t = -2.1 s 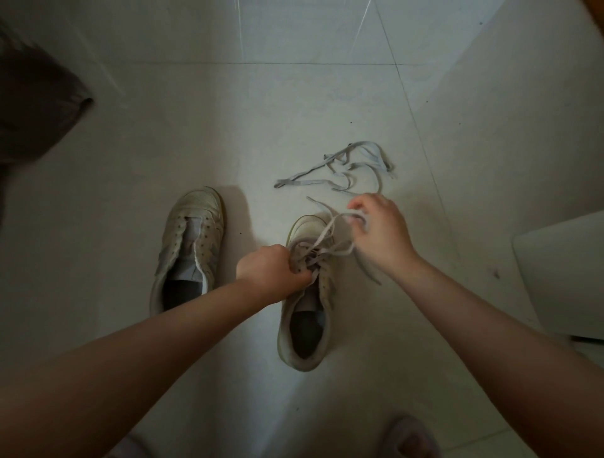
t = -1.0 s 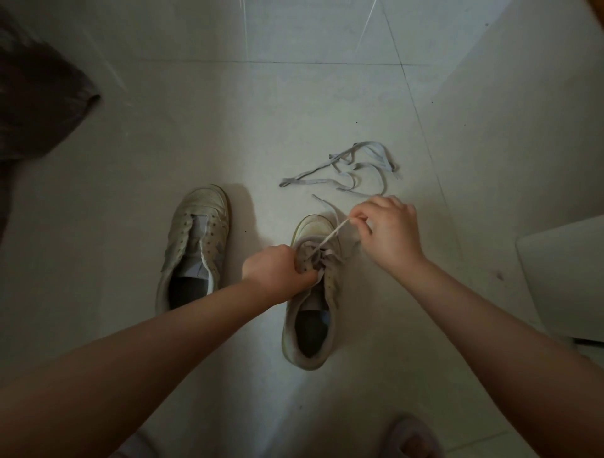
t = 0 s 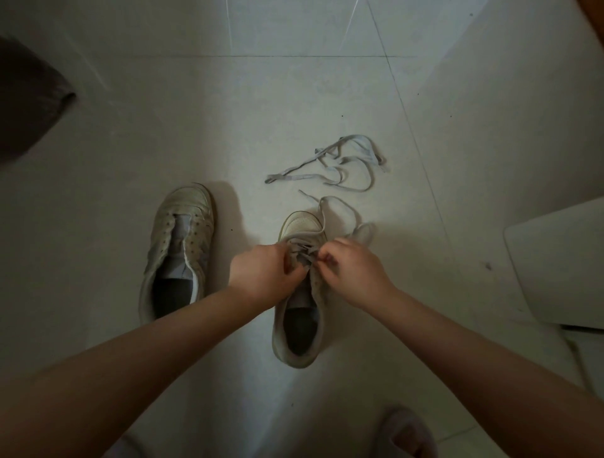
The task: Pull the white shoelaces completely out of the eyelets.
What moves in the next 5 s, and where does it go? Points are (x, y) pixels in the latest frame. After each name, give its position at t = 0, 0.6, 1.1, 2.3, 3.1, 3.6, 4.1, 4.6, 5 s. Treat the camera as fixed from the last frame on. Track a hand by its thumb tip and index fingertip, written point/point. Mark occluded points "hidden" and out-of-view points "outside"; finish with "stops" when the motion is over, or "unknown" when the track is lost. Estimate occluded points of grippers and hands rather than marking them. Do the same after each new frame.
off-white sneaker: (301, 288) (306, 271) (308, 274) (307, 284) (306, 289) (306, 291) (305, 292) (304, 290) (296, 293)
white shoelace: (321, 236) (314, 238) (317, 237) (332, 236) (333, 238) (334, 238) (334, 234) (335, 233) (333, 211)
left hand: (304, 255)/(287, 264) (318, 268)/(299, 281) (310, 267)/(292, 287) (311, 276)/(298, 293) (310, 278)/(298, 294) (310, 277)/(296, 294) (309, 279)/(296, 294) (309, 278)/(295, 294) (303, 261)/(279, 248)
right hand: (316, 259)/(321, 257) (333, 252)/(333, 243) (331, 234)/(334, 237) (320, 259)/(321, 271) (309, 262)/(319, 272) (309, 258)/(316, 273) (305, 259)/(313, 273) (349, 231)/(350, 247) (294, 245)/(295, 246)

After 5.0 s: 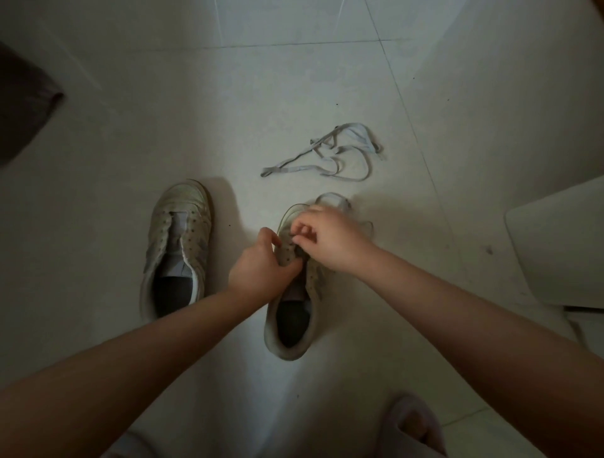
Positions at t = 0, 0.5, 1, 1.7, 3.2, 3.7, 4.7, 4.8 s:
white shoelace: (330, 201) (309, 235) (306, 238) (328, 222) (345, 207) (331, 231) (326, 213) (327, 213)
left hand: (303, 253)/(278, 241) (297, 256)/(281, 243) (296, 260)/(283, 246) (298, 262)/(282, 246) (303, 262)/(284, 245) (300, 257)/(289, 242) (318, 256)/(302, 278) (313, 258)/(297, 282)
right hand: (293, 237)/(294, 238) (311, 217)/(311, 224) (298, 221)/(302, 228) (352, 185)/(346, 185) (307, 244)/(298, 238) (336, 193)/(336, 183) (316, 255)/(316, 253) (320, 254)/(314, 258)

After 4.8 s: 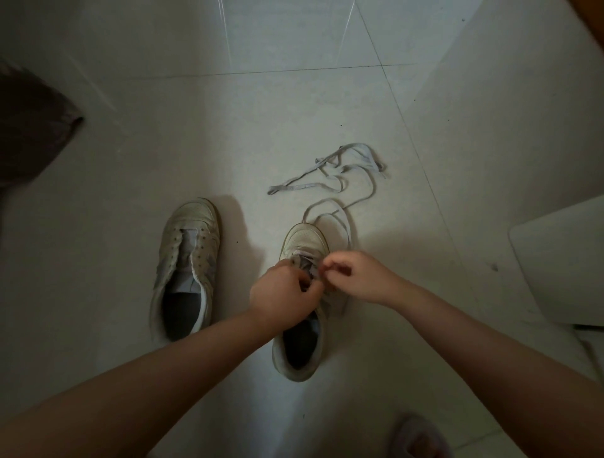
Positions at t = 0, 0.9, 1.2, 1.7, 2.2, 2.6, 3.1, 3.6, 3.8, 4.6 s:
white shoelace: (332, 231) (327, 246) (329, 244) (336, 241) (337, 245) (331, 238) (341, 242) (332, 239) (342, 243) (341, 244)
right hand: (325, 272)/(319, 275) (327, 257)/(335, 260) (340, 244)/(346, 250) (350, 233)/(353, 240) (345, 232)/(353, 244) (318, 262)/(329, 272) (376, 206)/(380, 216) (317, 264)/(327, 271) (363, 219)/(363, 233) (356, 231)/(357, 245)

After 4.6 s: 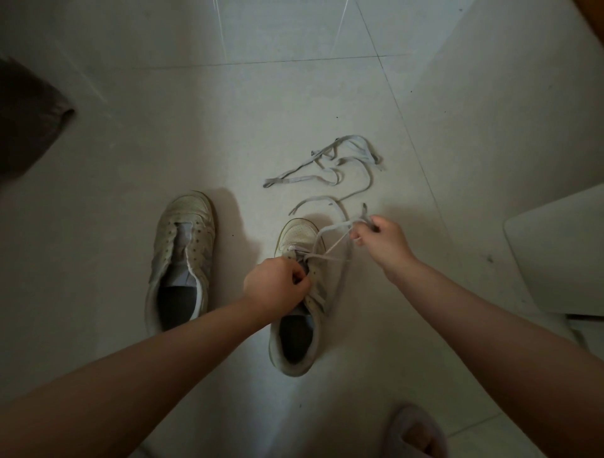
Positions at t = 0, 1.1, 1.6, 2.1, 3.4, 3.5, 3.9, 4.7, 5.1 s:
white shoelace: (338, 236) (330, 233) (317, 244) (327, 257) (314, 260) (320, 267) (316, 245) (319, 264) (319, 241)
left hand: (309, 270)/(302, 283) (311, 270)/(302, 284) (302, 263)/(283, 253) (294, 259)/(280, 260) (290, 269)/(279, 273) (291, 269)/(279, 274) stops
right hand: (353, 223)/(354, 237) (325, 245)/(330, 249) (317, 230)/(320, 218) (291, 246)/(295, 248) (297, 239)/(314, 255) (285, 252)/(302, 257) (312, 205)/(311, 215) (295, 230)/(305, 238) (304, 199)/(306, 214)

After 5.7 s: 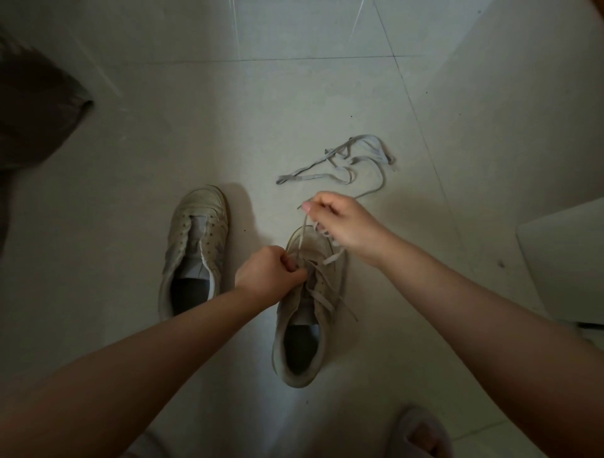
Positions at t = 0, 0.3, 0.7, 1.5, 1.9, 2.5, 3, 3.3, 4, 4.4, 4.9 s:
white shoelace: (330, 247) (333, 275) (334, 242) (338, 249) (351, 246) (351, 239) (340, 250) (345, 238) (335, 251) (356, 236) (340, 236)
left hand: (306, 269)/(292, 273) (307, 270)/(293, 273) (306, 272)/(293, 274) (304, 270)/(294, 273) (308, 268)/(296, 274) (309, 262)/(316, 236) (307, 263)/(315, 237) (307, 261)/(309, 245) stops
right hand: (302, 204)/(306, 221) (301, 250)/(316, 253) (315, 193)/(314, 213) (333, 240)/(337, 242) (332, 176)/(334, 184) (368, 222)/(366, 226) (338, 248)/(338, 251) (358, 239)/(357, 229) (331, 256)/(326, 252) (367, 224)/(368, 215) (337, 242)/(334, 246)

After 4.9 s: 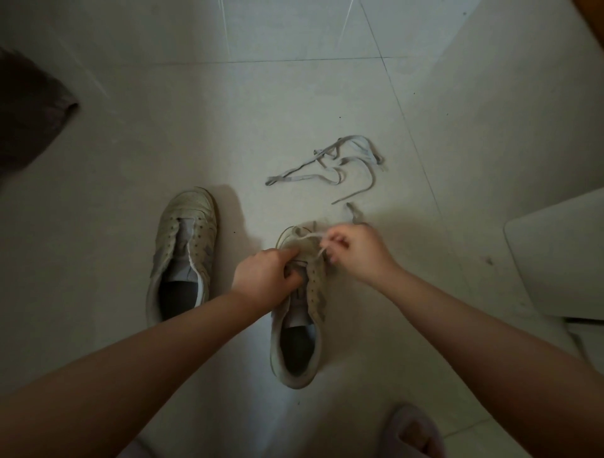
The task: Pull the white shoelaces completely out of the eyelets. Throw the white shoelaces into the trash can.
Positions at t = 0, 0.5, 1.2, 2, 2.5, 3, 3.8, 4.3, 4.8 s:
white shoelace: (328, 236) (345, 241) (342, 220) (341, 187) (374, 232) outside hidden outside outside
white shoelace: (331, 161) (331, 161) (350, 156) (351, 136) (365, 217) outside hidden outside outside
left hand: (298, 262)/(300, 248) (303, 258)/(301, 244) (344, 196)/(328, 149) (320, 179)/(326, 192) (338, 203)/(388, 212) outside unknown
right hand: (326, 242)/(323, 246) (344, 260)/(355, 252) (352, 230)/(351, 227) (336, 183)/(334, 162) (384, 207)/(395, 212) outside/(603, 229) unknown

